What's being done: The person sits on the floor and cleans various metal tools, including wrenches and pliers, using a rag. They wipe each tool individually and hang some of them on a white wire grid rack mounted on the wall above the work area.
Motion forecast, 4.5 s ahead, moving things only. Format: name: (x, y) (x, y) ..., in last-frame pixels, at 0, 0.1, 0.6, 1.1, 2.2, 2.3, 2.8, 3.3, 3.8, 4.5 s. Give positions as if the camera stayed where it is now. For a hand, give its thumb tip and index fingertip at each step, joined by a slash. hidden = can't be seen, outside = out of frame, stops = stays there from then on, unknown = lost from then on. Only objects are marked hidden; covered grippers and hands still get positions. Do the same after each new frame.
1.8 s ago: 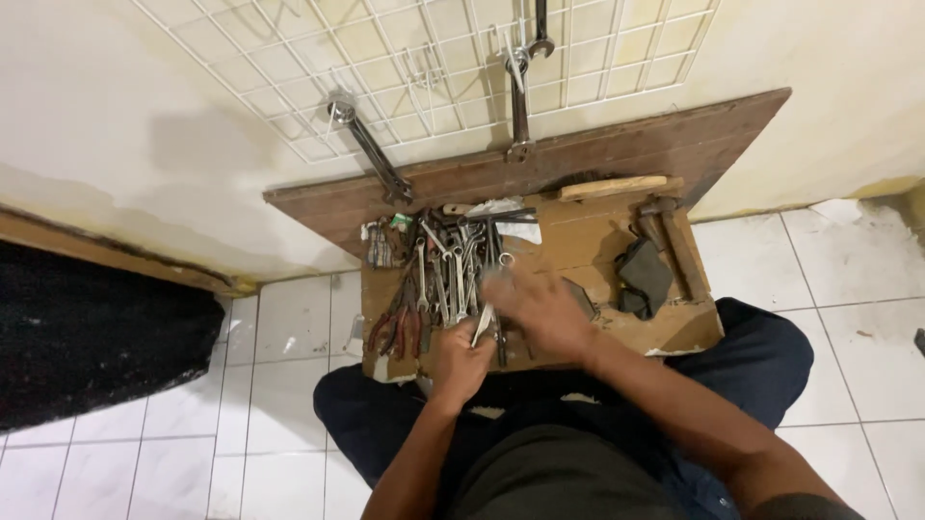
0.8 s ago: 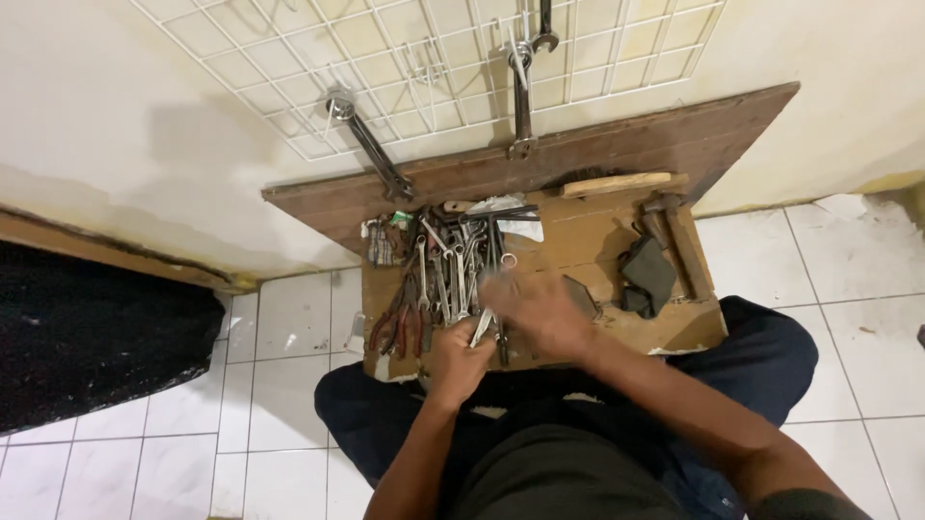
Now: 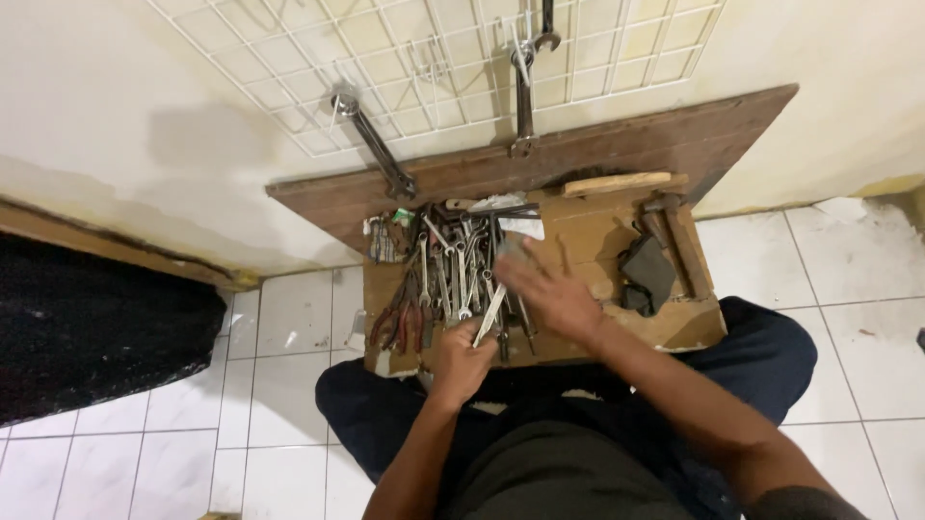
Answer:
large silver combination wrench: (494, 303) (493, 302) (497, 302) (495, 295) (506, 277) (491, 273) (497, 292) (491, 297) stops
small gray sandpaper piece: (510, 251) (507, 262) (515, 252) (563, 254) (530, 281) (538, 273) (503, 286) (497, 284) (517, 250) (491, 296)
left hand: (498, 337)/(501, 336) (497, 333)/(499, 332) (494, 337)/(496, 339) (491, 337)/(493, 332) (490, 312)/(486, 308) (487, 311)/(485, 310) (492, 324)/(499, 330) (482, 316)/(491, 338) stops
right hand: (522, 292)/(489, 274) (523, 299)/(488, 279) (519, 292)/(492, 269) (556, 250)/(560, 263) (514, 272)/(516, 265) (519, 262)/(520, 259) (527, 309)/(482, 291) (522, 298)/(484, 280) (524, 294)/(491, 271) (515, 310)/(481, 292)

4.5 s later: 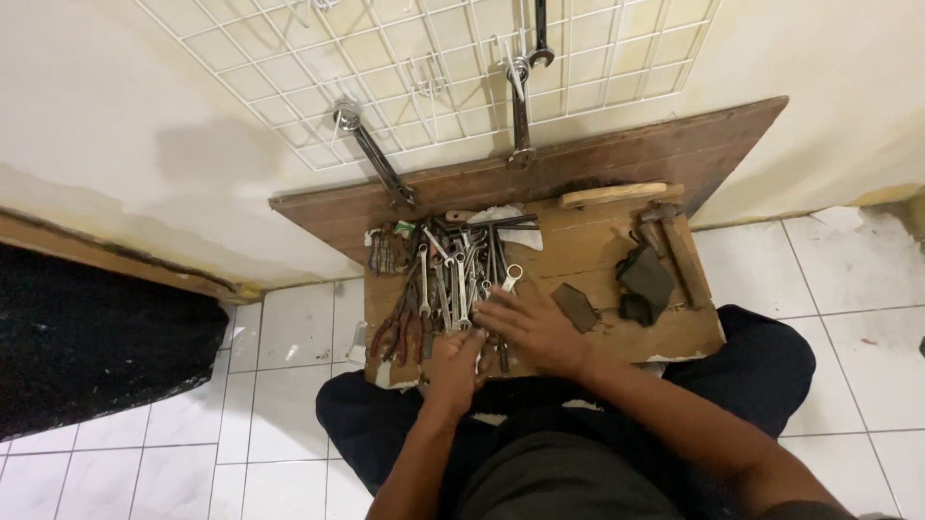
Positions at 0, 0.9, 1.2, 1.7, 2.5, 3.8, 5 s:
large silver combination wrench: (496, 309) (493, 311) (493, 311) (487, 310) (495, 339) (503, 291) (500, 303)
small gray sandpaper piece: (490, 305) (515, 261) (514, 267) (500, 296) hidden hidden (510, 259)
left hand: (482, 328)/(488, 345) (483, 331)/(491, 348) (480, 330)/(488, 353) (471, 327)/(480, 339) (477, 344)/(465, 358) (493, 320)/(501, 320) (489, 333)/(498, 332)
right hand: (514, 319)/(480, 301) (525, 316)/(488, 293) (523, 306)/(488, 286) (514, 315)/(481, 302) (527, 321)/(514, 309) (517, 293)/(492, 269) (519, 304)/(487, 279)

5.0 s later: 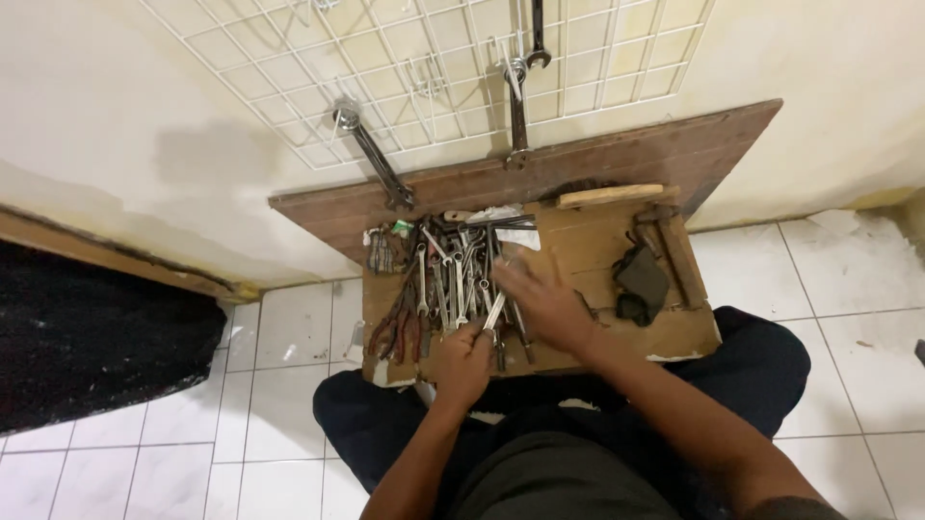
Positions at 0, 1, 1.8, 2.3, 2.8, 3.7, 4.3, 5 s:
large silver combination wrench: (499, 303) (490, 289) (503, 293) (505, 310) (476, 300) (562, 268) (525, 298) (512, 344)
small gray sandpaper piece: (509, 260) (551, 258) (530, 261) (516, 263) (573, 252) hidden hidden (530, 288)
gray and yellow rag: (639, 285) (639, 285) (639, 285) (639, 285) (639, 285) (543, 308) (567, 248) (556, 336)
left hand: (487, 333)/(497, 332) (480, 327)/(491, 321) (491, 324)/(505, 341) (488, 339)/(501, 350) (461, 334)/(469, 341) (548, 335)/(532, 302) (503, 325)/(514, 336) (474, 364)/(471, 374)
right hand: (517, 305)/(486, 279) (546, 273)/(543, 257) (542, 287)/(525, 264) (525, 317)/(492, 281) (562, 257)/(569, 254) (526, 308)/(555, 304) (580, 234)/(562, 263) (576, 322)/(568, 300)

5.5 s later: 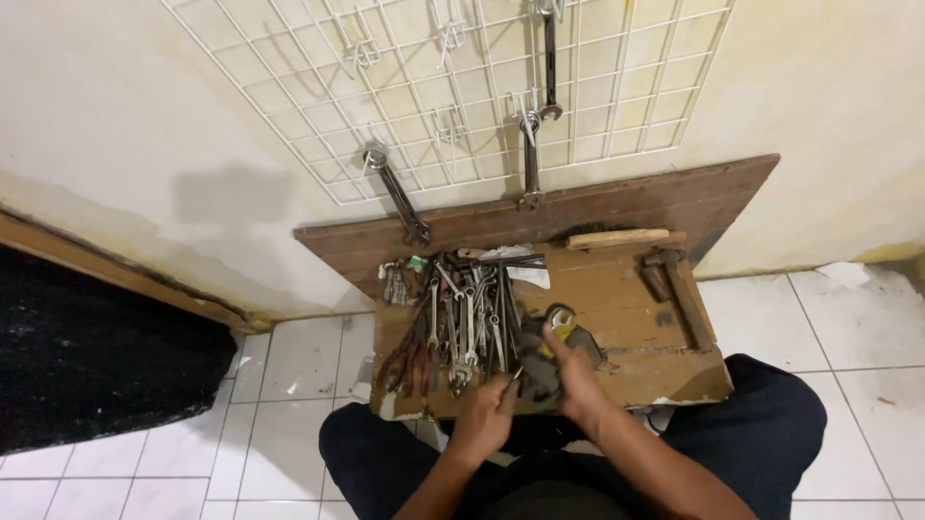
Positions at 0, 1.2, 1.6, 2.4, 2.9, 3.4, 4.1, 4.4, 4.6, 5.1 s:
large silver combination wrench: (520, 370) (501, 369) (506, 347) (517, 292) (673, 133) outside (580, 91) (571, 81) (572, 71) (572, 71)
gray and yellow rag: (555, 354) (530, 425) (552, 395) (587, 334) (603, 329) stops
left hand: (514, 389)/(520, 395) (514, 386)/(515, 394) (522, 399)/(525, 410) (520, 318)/(536, 319) (574, 81)/(546, 39) (566, 13)/(569, 2) outside (573, 6)/outside (577, 5)/(578, 2) (526, 187)/(527, 184)
right hand: (544, 337)/(530, 350) (525, 422)/(542, 442) (548, 370)/(554, 380) (578, 339)/(585, 332) (658, 199)/(628, 251) (646, 66)/(615, 123) (572, 152)/(555, 177) (564, 127)/(577, 125) (592, 126)/(583, 101) (628, 199)/(632, 165)

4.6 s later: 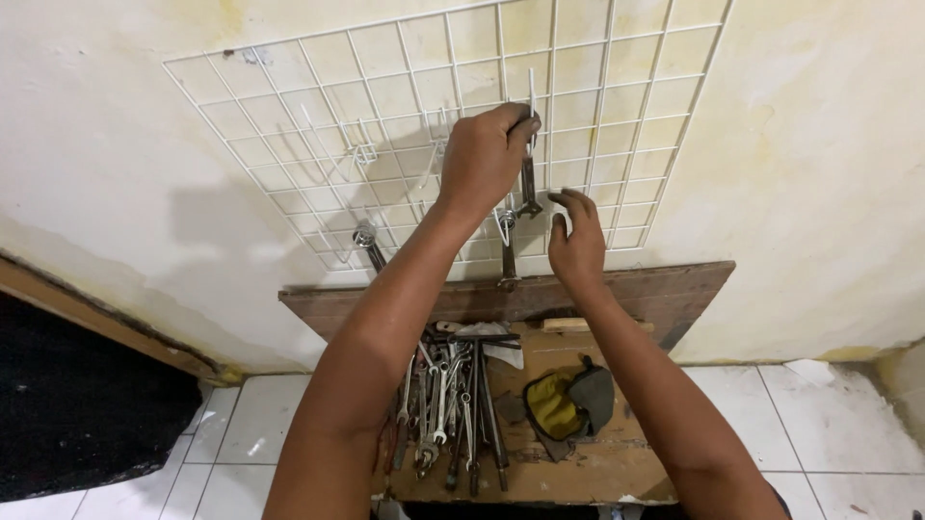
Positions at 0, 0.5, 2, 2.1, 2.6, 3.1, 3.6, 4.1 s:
gray and yellow rag: (568, 402) (568, 402) (568, 402) (568, 402) (568, 402) (568, 402) (568, 402) (583, 422)
small silver combination wrench: (441, 404) (441, 404) (437, 412) (435, 414) (407, 424) (389, 430) (400, 438) (410, 457)
left hand: (535, 125)/(537, 122) (486, 275)/(489, 271) (427, 443)/(423, 443) (425, 443)/(424, 443) (408, 458)/(408, 454) (391, 466)/(392, 455) (399, 474)/(400, 470) (405, 479)/(403, 489)
right hand: (558, 217)/(549, 196) (591, 284)/(596, 254) (586, 442)/(582, 416) (586, 442)/(582, 417) (588, 435)/(586, 425) (566, 435)/(570, 423) (586, 430)/(587, 420) (560, 441)/(561, 427)

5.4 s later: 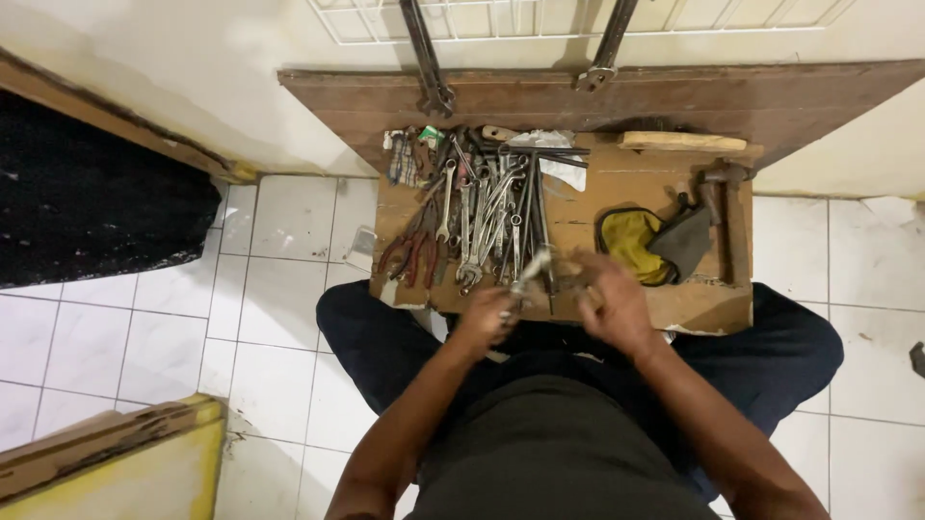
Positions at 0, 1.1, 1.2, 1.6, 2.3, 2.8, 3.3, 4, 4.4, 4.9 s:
small gray sandpaper piece: (565, 270) (528, 274) (525, 270) (563, 251) (525, 277) (511, 273) (531, 259) (537, 252) (529, 254) (556, 226)
small silver combination wrench: (529, 274) (535, 258) (531, 264) (512, 252) (534, 283) (527, 266) (540, 238) (538, 234) (548, 238) (537, 261)
left hand: (512, 299)/(515, 298) (516, 293)/(527, 302) (514, 294)/(526, 301) (502, 285)/(513, 290) (516, 308)/(523, 306) (511, 293)/(524, 302) (522, 279)/(534, 295) (518, 277)/(530, 297) (529, 283)/(535, 303) (524, 292)/(531, 320)
right hand: (577, 288)/(578, 284) (583, 252)/(549, 241) (548, 288)/(519, 268) (579, 254)/(575, 240) (556, 285)/(525, 267) (552, 288)/(525, 266) (555, 264)/(541, 265) (538, 252)/(530, 253) (538, 247)/(529, 258) (542, 228)/(537, 256)

